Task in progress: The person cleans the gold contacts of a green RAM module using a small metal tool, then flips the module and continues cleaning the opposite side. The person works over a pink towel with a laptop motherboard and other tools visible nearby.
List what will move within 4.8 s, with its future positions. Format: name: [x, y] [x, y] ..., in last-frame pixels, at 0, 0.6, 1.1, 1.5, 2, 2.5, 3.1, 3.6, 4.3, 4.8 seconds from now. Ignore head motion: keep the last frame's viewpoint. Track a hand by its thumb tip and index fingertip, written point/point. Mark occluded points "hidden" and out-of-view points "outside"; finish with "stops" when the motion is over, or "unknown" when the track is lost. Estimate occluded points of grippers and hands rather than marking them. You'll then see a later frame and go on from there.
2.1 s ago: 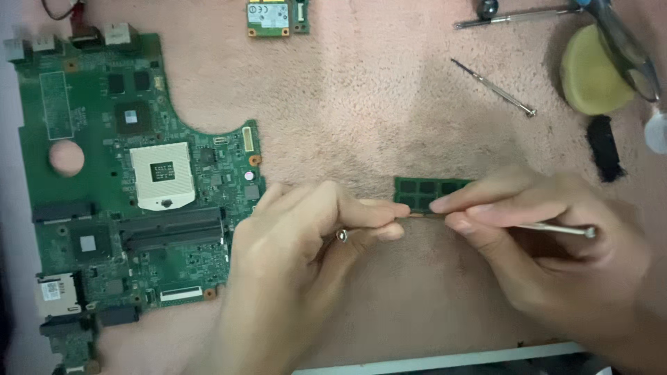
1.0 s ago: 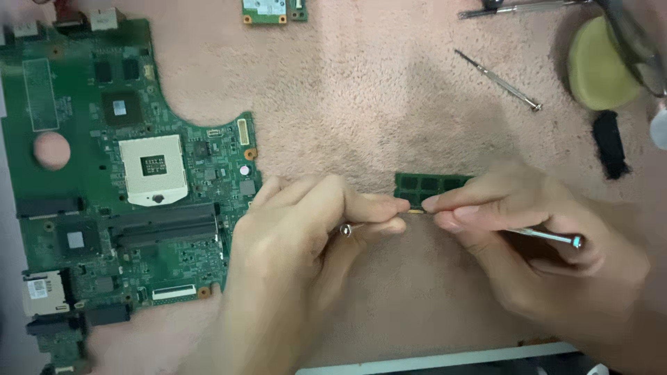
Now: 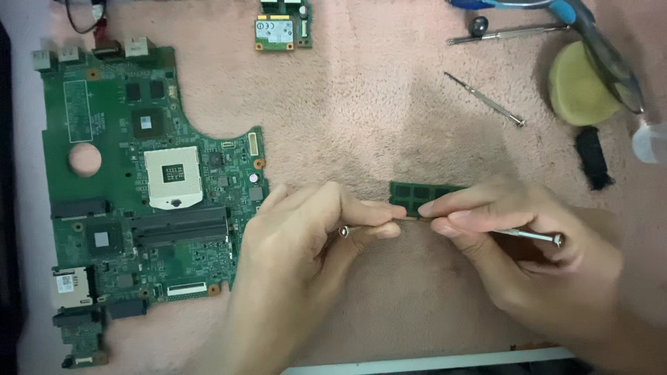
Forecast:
silver precision screwdriver: [504, 231] [503, 231] [504, 235] [515, 232] [510, 232] [510, 232] [501, 234] [513, 220] [509, 227] [507, 229]
left hand: [387, 226]/[387, 227] [383, 222]/[384, 233] [390, 223]/[375, 236] [391, 225]/[382, 233] [394, 226]/[385, 231] [391, 224]/[380, 234] [391, 224]/[379, 235] [394, 226]/[384, 229] [396, 225]/[390, 229] [398, 227]/[383, 234]
right hand: [448, 226]/[450, 226] [445, 224]/[450, 227] [444, 227]/[439, 229] [452, 229]/[457, 232] [452, 226]/[457, 222] [449, 225]/[451, 227] [444, 219]/[434, 224] [448, 222]/[471, 222] [449, 224]/[463, 223] [445, 224]/[456, 226]

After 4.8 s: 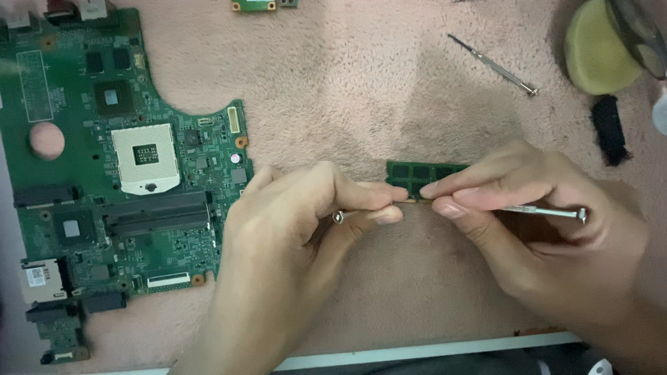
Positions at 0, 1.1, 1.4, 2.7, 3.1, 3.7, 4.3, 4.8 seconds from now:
green RAM module: [425, 179] [426, 179] [425, 180] [427, 179] [425, 180] [425, 179] [429, 178] [440, 173]
silver precision screwdriver: [514, 208] [519, 205] [519, 207] [523, 205] [521, 206] [520, 207] [527, 196] [583, 180]
silver precision screwdriver: [349, 214] [348, 215] [349, 216] [350, 216] [351, 216] [353, 217] [335, 191] [340, 176]
left hand: [393, 207]/[378, 216] [391, 207]/[379, 216] [395, 207]/[379, 216] [394, 210]/[380, 216] [395, 210]/[376, 219] [398, 212]/[383, 211] [375, 188]/[370, 181] [374, 182]/[372, 193]
right hand: [445, 204]/[458, 205] [453, 203]/[465, 203] [455, 204]/[464, 202] [453, 204]/[469, 203] [452, 202]/[462, 202] [453, 205]/[466, 204] [458, 199]/[483, 197] [510, 178]/[554, 178]

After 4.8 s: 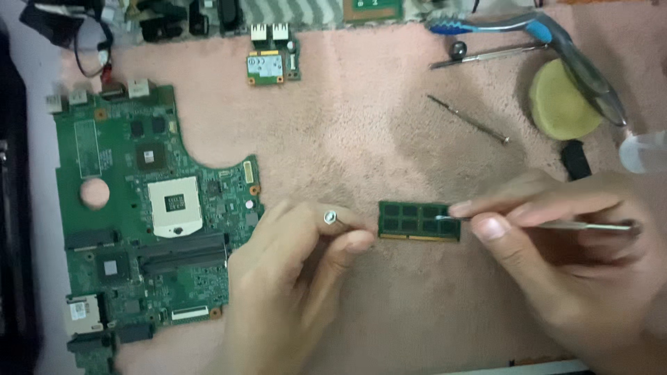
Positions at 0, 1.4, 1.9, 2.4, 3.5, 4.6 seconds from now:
green RAM module: [419, 221] [402, 218] [406, 218] [413, 222] [409, 227] [408, 227]
silver precision screwdriver: [542, 224] [472, 243] [477, 241] [523, 238] [476, 245] [493, 242]
silver precision screwdriver: [336, 224] [333, 208] [332, 205] [330, 209] [336, 206] [336, 205]
left hand: [364, 230]/[364, 237] [334, 224]/[358, 243] [336, 222]/[381, 211] [332, 228]/[359, 238] [339, 227]/[361, 238] [339, 225]/[351, 245]
right hand: [484, 221]/[518, 223] [418, 242]/[425, 243] [420, 240]/[430, 241] [462, 233]/[483, 243] [427, 255]/[439, 254] [438, 249]/[457, 250]

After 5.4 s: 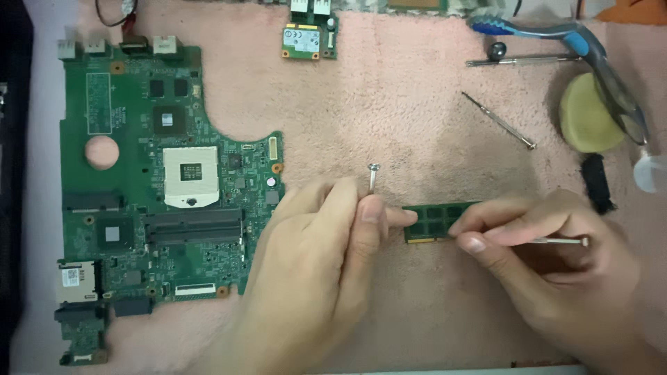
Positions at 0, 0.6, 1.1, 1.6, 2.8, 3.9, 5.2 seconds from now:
green RAM module: [440, 221] [455, 229] [455, 229] [437, 223] [448, 216] [447, 219] [442, 219]
silver precision screwdriver: [532, 241] [590, 236] [557, 230] [529, 239] [527, 244] [558, 250] [531, 260]
silver precision screwdriver: [372, 187] [367, 184] [367, 215] [401, 265] [393, 259] [393, 255] [387, 256]
left hand: [376, 207]/[393, 217] [373, 203]/[388, 209] [402, 239]/[388, 220] [404, 271]/[403, 276] [404, 250]/[395, 264] [405, 253]/[403, 254] [401, 252]/[402, 252]
right hand: [470, 241]/[494, 248] [534, 239]/[565, 243] [515, 232]/[554, 213] [483, 244]/[513, 245] [470, 244]/[505, 248] [494, 223]/[516, 238] [465, 246]/[490, 258]

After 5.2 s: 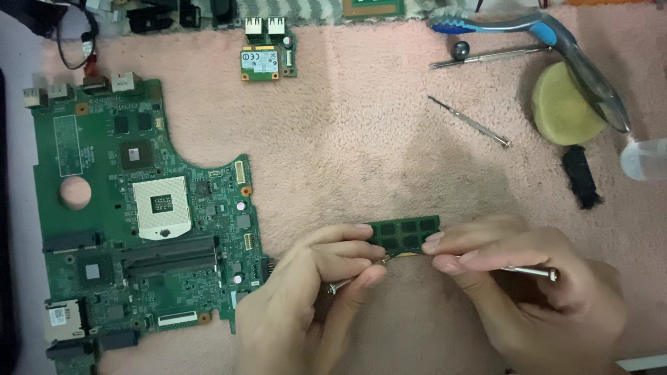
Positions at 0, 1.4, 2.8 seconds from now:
silver precision screwdriver: [502, 268] [507, 264] [514, 253]
right hand: [438, 256]/[461, 269] [445, 249]/[456, 268] [461, 250]/[486, 257]

